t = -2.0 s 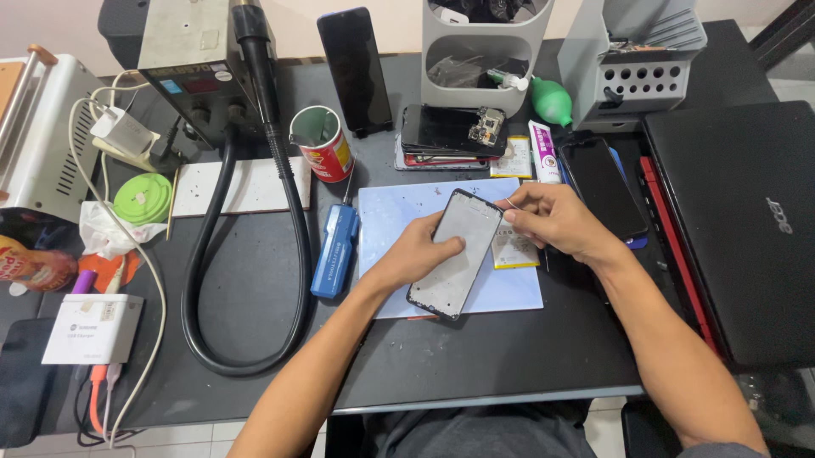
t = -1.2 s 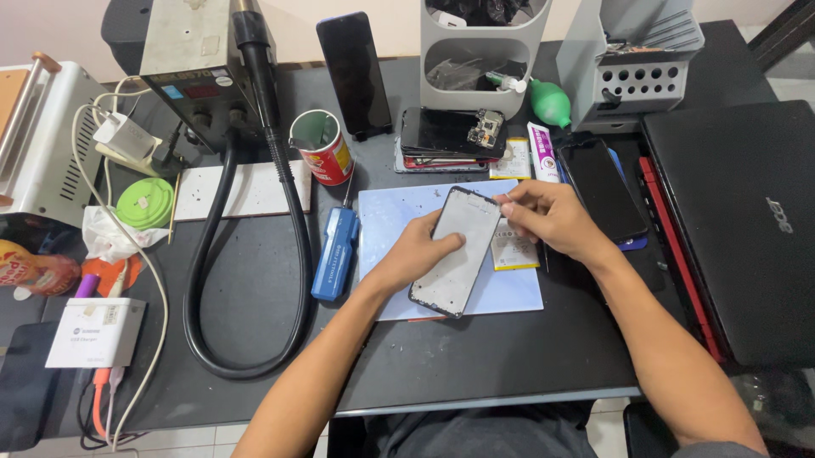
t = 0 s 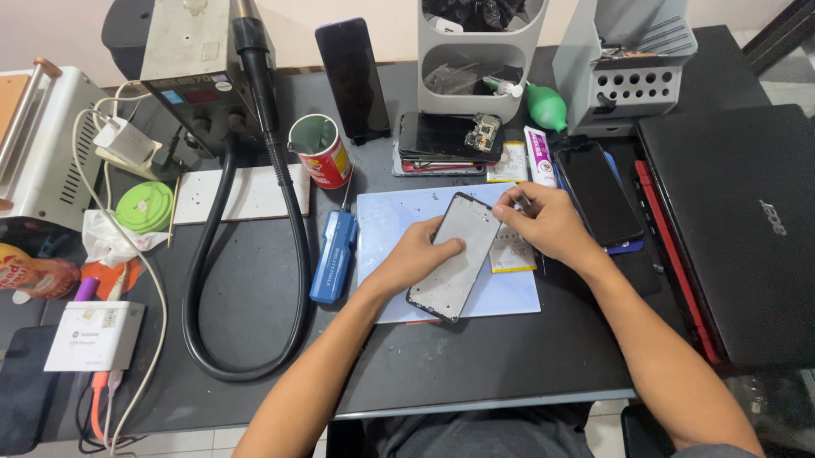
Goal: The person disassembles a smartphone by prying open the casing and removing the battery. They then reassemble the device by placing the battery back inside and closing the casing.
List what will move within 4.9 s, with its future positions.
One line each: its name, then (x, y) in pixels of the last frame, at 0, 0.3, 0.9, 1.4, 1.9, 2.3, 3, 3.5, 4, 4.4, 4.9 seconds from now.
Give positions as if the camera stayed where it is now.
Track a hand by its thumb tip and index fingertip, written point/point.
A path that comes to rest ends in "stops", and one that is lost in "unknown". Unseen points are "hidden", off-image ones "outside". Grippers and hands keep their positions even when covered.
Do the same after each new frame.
thin metal pry tool: (520, 204) (516, 204) (526, 195) (513, 209) (516, 207) (511, 209) (507, 206) (504, 210) (507, 208) (506, 209) (509, 203)
right hand: (498, 213)/(501, 210) (496, 209)/(501, 204) (510, 187)/(510, 206) (491, 211)/(497, 212) (494, 213)/(497, 211) (499, 211)/(492, 194) (498, 213)/(489, 202) (493, 216)/(491, 217) (500, 217)/(491, 209) (496, 221)/(488, 213) (498, 207)/(494, 213)

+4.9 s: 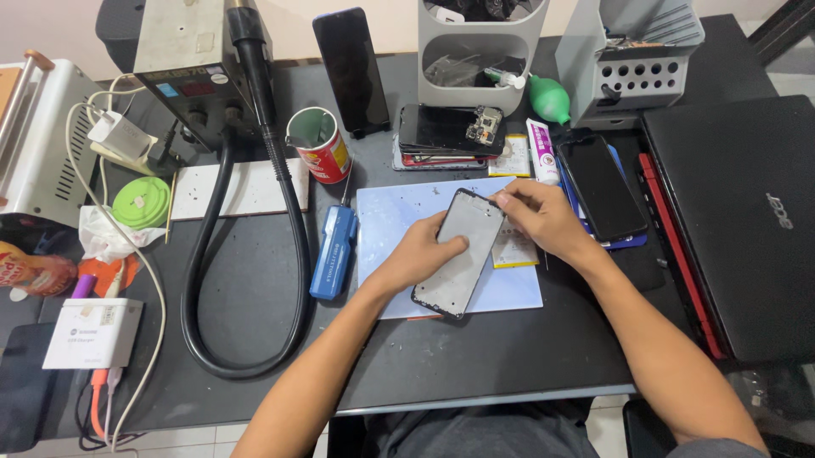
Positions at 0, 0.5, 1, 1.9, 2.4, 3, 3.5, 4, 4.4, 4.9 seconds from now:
smartphone frame with grey inner plate: (457, 253) (456, 257) (457, 257) (457, 257) (456, 259) (455, 257) (455, 255) (457, 267) (457, 271) (458, 260)
thin metal pry tool: (511, 197) (506, 209) (513, 208) (511, 203) (513, 204) (502, 208) (531, 190) (509, 209) (522, 199) (509, 204)
left hand: (465, 242)/(466, 221) (466, 245)/(469, 224) (465, 247)/(469, 224) (463, 244)/(468, 226) (466, 247)/(468, 228) (464, 243)/(467, 223) (464, 242)/(469, 226) (466, 256)/(475, 240) (469, 260)/(475, 244) (467, 246)/(471, 229)
right hand: (500, 201)/(495, 207) (491, 207)/(495, 203) (488, 206)/(493, 208) (493, 209)/(490, 207) (491, 208)/(495, 211) (489, 206)/(496, 201) (513, 182)/(514, 197) (481, 219)/(485, 201) (499, 192)/(496, 199) (493, 201)/(493, 194)

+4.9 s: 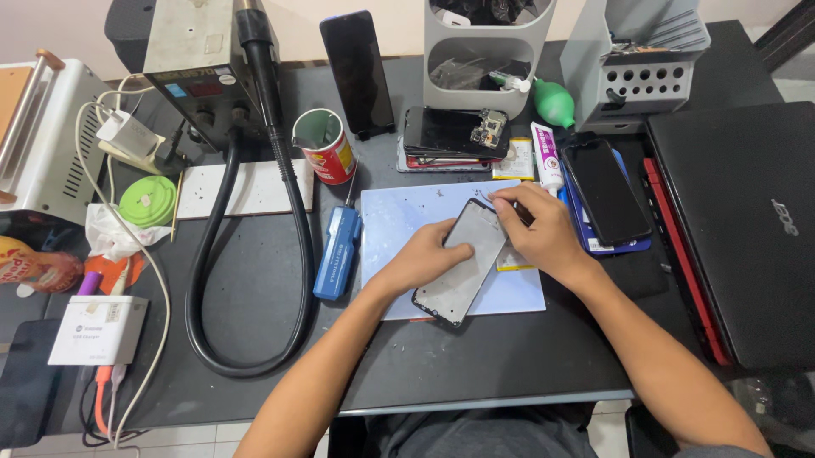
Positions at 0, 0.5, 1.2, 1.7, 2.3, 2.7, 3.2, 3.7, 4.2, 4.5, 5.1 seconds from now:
thin metal pry tool: (513, 207) (497, 211) (493, 209) (486, 212) (482, 215) (490, 211) (501, 210) (484, 213) (482, 213) (486, 211) (493, 210)
right hand: (497, 204)/(496, 197) (486, 212)/(493, 206) (488, 210)/(496, 204) (483, 213)/(493, 206) (488, 218)/(492, 210) (489, 208)/(495, 202) (489, 211)/(490, 199) (484, 217)/(484, 208) (484, 215)/(485, 206) stops

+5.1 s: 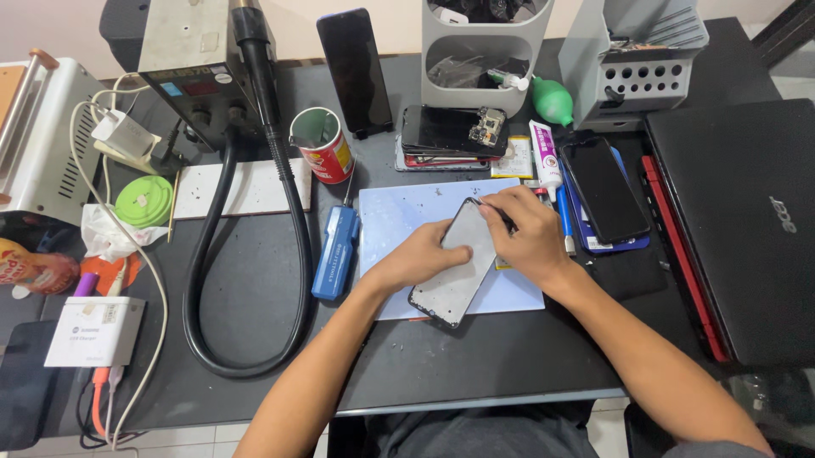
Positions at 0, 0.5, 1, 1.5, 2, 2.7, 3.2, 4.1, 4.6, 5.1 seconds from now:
left hand: (470, 253)/(475, 238) (465, 269)/(471, 246) (463, 264)/(473, 245) (466, 269)/(475, 246) (468, 261)/(476, 243) (471, 270)/(474, 247) (468, 268)/(475, 246) (477, 257)/(469, 225) (477, 265)/(466, 228) (481, 258)/(475, 232)

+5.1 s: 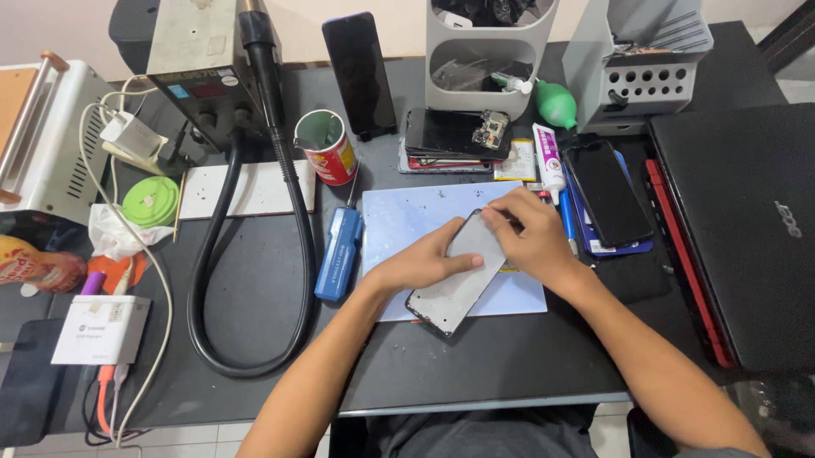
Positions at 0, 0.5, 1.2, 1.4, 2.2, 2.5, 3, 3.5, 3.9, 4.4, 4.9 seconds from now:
thin metal pry tool: (502, 214) (492, 223) (515, 205) (508, 212) (486, 220) (483, 220) (524, 204) (518, 205) (513, 205) (509, 214) (512, 217)
right hand: (488, 215)/(492, 209) (486, 222)/(488, 216) (485, 206)/(497, 210) (480, 214)/(483, 216) (499, 220)/(490, 216) (494, 222)/(488, 216) (505, 196)/(511, 198) (483, 218)/(488, 212) (502, 203)/(509, 199) (488, 213)/(489, 212) (486, 222)/(485, 223)

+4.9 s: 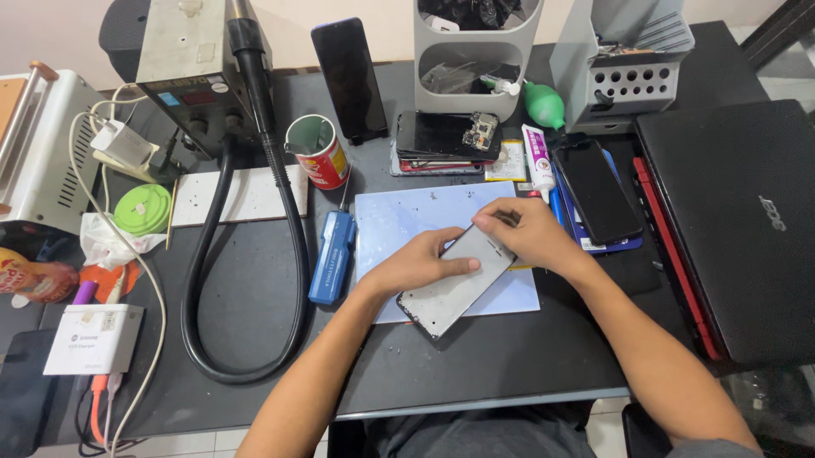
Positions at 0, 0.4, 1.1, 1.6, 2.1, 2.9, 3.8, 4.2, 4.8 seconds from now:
smartphone frame with grey inner plate: (456, 279) (475, 197) (405, 208) stops
thin metal pry tool: (504, 218) (498, 221) (487, 228) (492, 223) (482, 217) (478, 218) (480, 219) (478, 221) (475, 224)
left hand: (477, 267)/(477, 250) (382, 190)/(446, 203) (421, 204)/(422, 172) (420, 198)/(409, 167) (420, 199)/(407, 167) (425, 200)/(412, 168) stops
right hand: (480, 223)/(478, 224) (532, 175)/(525, 183) (469, 234)/(464, 237) (480, 226)/(475, 224) (472, 226)/(461, 214) (473, 227)/(465, 216) stops

